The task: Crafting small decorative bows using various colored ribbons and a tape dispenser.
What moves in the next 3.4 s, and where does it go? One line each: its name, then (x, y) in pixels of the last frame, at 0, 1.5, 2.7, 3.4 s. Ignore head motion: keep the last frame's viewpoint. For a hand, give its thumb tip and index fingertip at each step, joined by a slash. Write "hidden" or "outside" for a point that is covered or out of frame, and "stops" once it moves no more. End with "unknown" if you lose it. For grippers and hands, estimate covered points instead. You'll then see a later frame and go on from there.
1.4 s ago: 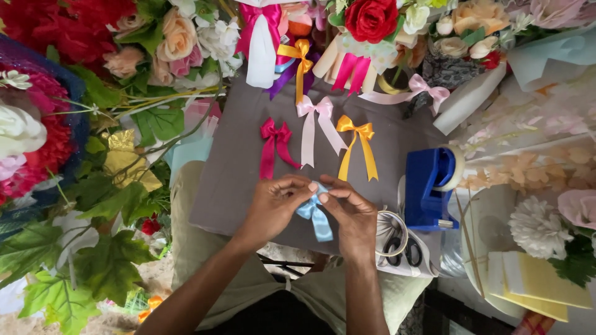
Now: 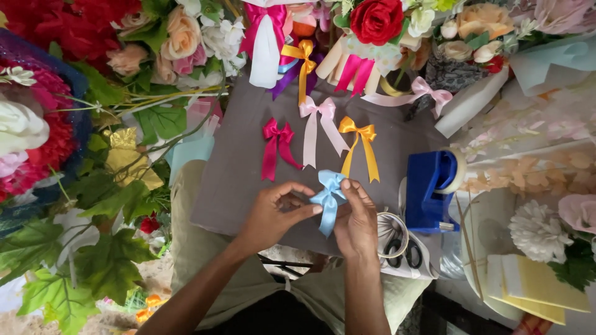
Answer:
light blue ribbon bow: (329, 195) (316, 179) (325, 177) (321, 179)
left hand: (321, 212)/(316, 195) (306, 193)/(305, 187) (318, 182)/(320, 165) (317, 178)/(322, 167)
right hand: (345, 182)/(341, 185) (316, 199)/(318, 195) (324, 200)/(329, 189) (326, 206)/(334, 197)

